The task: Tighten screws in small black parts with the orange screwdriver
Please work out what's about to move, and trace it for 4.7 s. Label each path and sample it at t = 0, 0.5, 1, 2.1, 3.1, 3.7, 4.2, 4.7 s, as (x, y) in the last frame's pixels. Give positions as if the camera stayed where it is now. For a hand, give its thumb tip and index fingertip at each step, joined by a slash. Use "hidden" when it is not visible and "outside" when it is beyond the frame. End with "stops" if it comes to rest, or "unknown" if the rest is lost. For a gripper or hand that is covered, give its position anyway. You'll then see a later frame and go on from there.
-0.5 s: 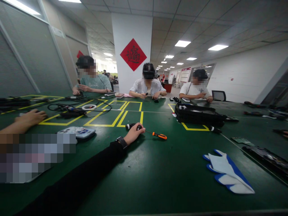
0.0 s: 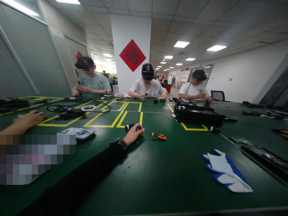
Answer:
left hand: (144, 129)/(143, 130) (145, 129)/(143, 129) (145, 128)/(144, 128) (146, 130)/(145, 128) (147, 132)/(146, 129) (141, 140)/(145, 128) (141, 140)/(145, 128) (144, 134)/(145, 128)

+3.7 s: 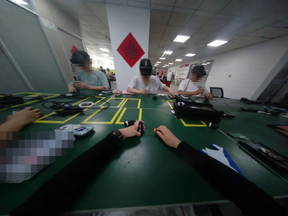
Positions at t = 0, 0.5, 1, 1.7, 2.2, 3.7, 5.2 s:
left hand: (140, 135)/(145, 124) (141, 135)/(144, 124) (144, 129)/(144, 124) stops

